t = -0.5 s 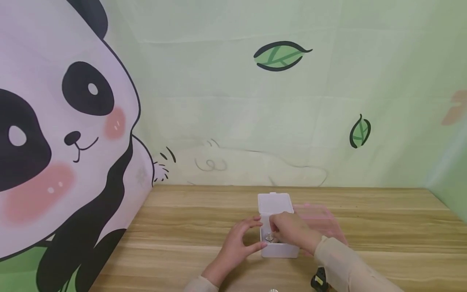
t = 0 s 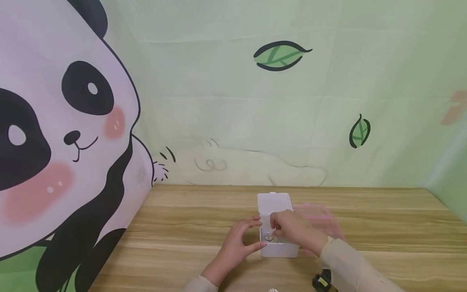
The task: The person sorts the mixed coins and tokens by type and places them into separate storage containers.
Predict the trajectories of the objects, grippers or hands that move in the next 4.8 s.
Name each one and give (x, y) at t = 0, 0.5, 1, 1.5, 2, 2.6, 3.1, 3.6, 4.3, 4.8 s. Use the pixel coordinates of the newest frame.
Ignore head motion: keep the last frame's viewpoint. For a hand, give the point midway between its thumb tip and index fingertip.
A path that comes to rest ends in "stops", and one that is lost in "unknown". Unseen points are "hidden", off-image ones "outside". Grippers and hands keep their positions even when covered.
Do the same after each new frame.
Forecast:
silver coin: (274, 290) (274, 290) (274, 290) (274, 290) (274, 290) (273, 291) (273, 291) (273, 290) (272, 287) (273, 266)
right hand: (269, 225) (271, 225) (273, 241) (271, 263) (269, 279) (269, 281) (270, 281) (269, 280) (267, 274) (268, 254)

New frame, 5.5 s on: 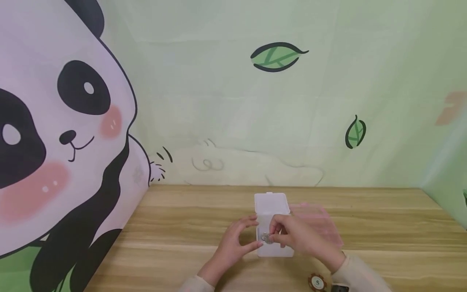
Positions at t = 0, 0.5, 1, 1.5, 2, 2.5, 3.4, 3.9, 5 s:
right hand: (265, 229) (262, 222) (260, 228) (263, 229) (265, 228) (265, 227) (271, 219) (284, 216) (309, 220)

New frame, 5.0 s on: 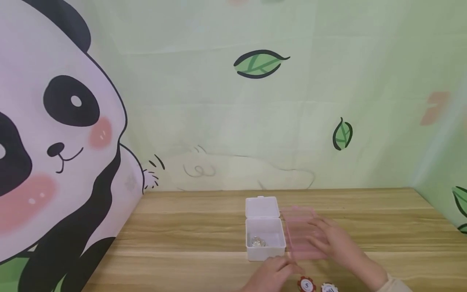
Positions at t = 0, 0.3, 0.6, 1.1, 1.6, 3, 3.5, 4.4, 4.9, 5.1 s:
green poker chip marked 20: hidden hidden hidden hidden hidden (300, 273) (293, 237) (301, 234) (299, 241) (299, 241)
left hand: (293, 271) (297, 275) (296, 280) (294, 283) (293, 283) (292, 263) (285, 231) (292, 230) stops
right hand: (298, 222) (302, 223) (305, 225) stops

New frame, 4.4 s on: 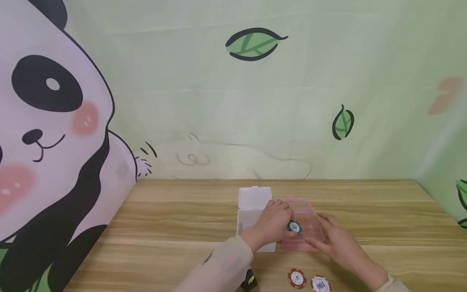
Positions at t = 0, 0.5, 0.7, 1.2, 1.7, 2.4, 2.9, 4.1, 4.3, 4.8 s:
left hand: (285, 222) (286, 221) (286, 220) (289, 222) (291, 240) (303, 280) (304, 284) (302, 282) (302, 285) (294, 278)

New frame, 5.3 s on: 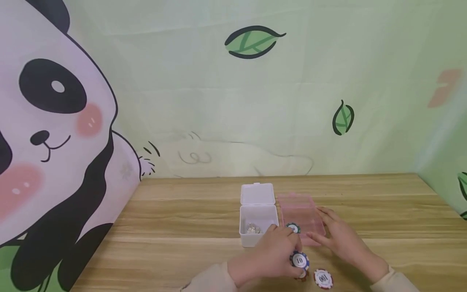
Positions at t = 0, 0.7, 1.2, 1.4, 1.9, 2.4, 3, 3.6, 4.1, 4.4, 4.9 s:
blue poker chip marked 10: (300, 260) (292, 233) (295, 228) (296, 223) (302, 222) (306, 228) stops
left hand: (292, 252) (285, 227) (287, 223) (289, 219) (294, 216) (297, 215) (294, 215) (289, 216) (285, 221) (283, 228) (286, 244)

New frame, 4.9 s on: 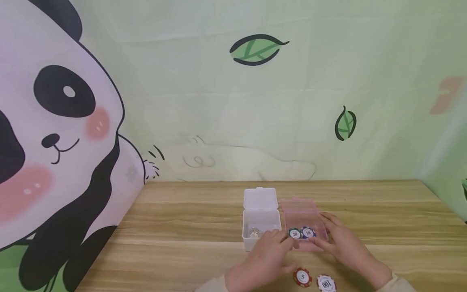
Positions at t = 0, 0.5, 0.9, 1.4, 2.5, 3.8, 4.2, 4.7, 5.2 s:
red poker chip marked 5: (303, 277) (303, 277) (303, 277) (303, 276) (303, 278) (301, 269) (297, 259) (295, 238) (296, 226)
left hand: (289, 247) (293, 258) (294, 261) (296, 268) (296, 269) (293, 260) (289, 250) (287, 230) (288, 221)

